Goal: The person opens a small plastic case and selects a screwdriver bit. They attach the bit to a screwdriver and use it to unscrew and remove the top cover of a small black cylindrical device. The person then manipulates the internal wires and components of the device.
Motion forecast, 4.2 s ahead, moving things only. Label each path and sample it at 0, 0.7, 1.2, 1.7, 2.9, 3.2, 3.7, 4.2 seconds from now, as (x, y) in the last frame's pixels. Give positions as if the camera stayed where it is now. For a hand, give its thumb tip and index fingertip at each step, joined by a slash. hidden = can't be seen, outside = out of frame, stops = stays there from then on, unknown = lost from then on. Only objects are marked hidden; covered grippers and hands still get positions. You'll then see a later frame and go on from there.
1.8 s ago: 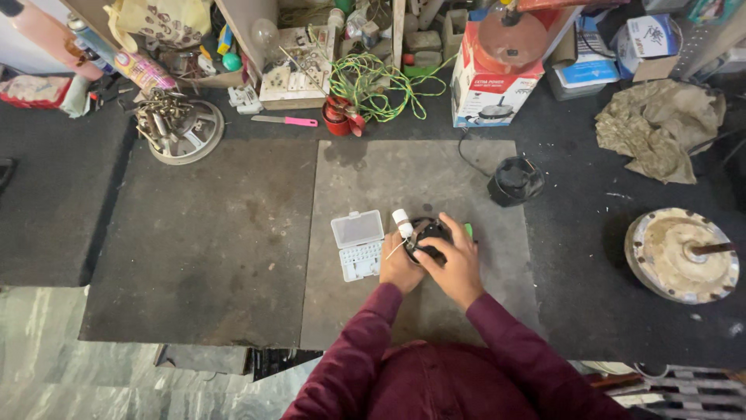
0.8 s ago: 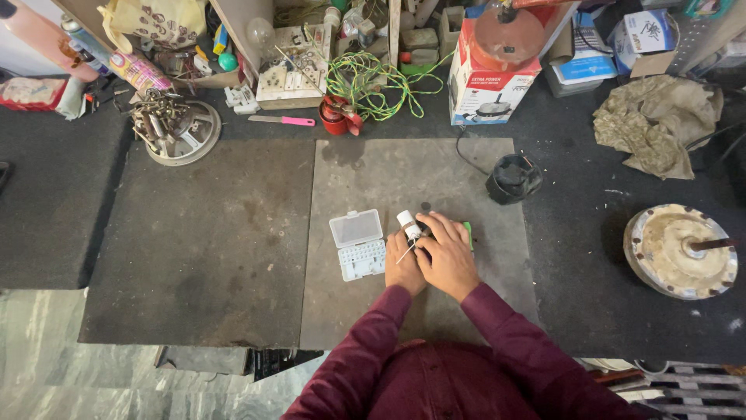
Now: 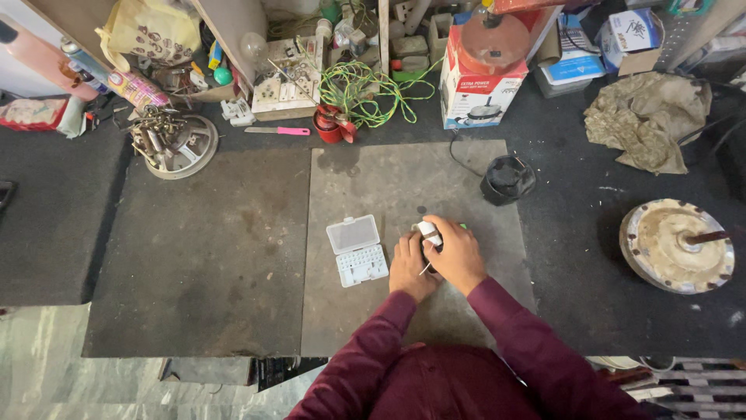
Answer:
right hand: (425, 242)/(427, 216) (441, 244)/(419, 224) (428, 235)/(430, 219) (439, 231)/(440, 212) (426, 248)/(422, 229) (429, 246)/(427, 228) (451, 245)/(437, 229) (438, 239)/(450, 230)

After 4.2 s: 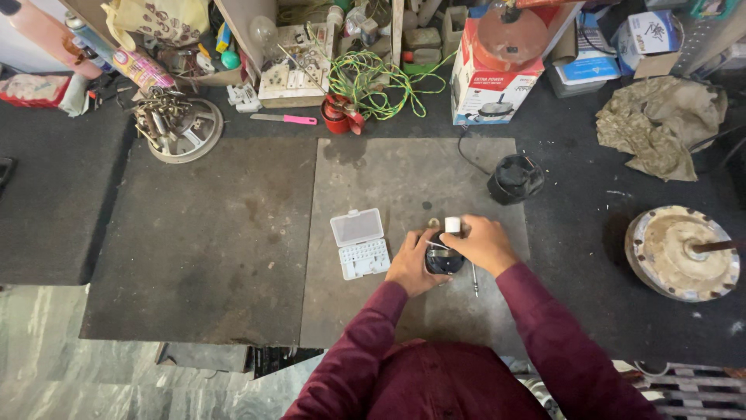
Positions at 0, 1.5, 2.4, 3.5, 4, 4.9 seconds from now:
left hand: (448, 281)/(434, 227) (448, 284)/(435, 229) (446, 283)/(431, 228) (444, 284)/(429, 221) (445, 284)/(428, 221) (443, 280)/(421, 217)
right hand: (443, 238)/(456, 228) (444, 220)/(433, 208) (437, 233)/(442, 231) (439, 235)/(440, 228) (443, 234)/(438, 232) (433, 235)/(438, 225)

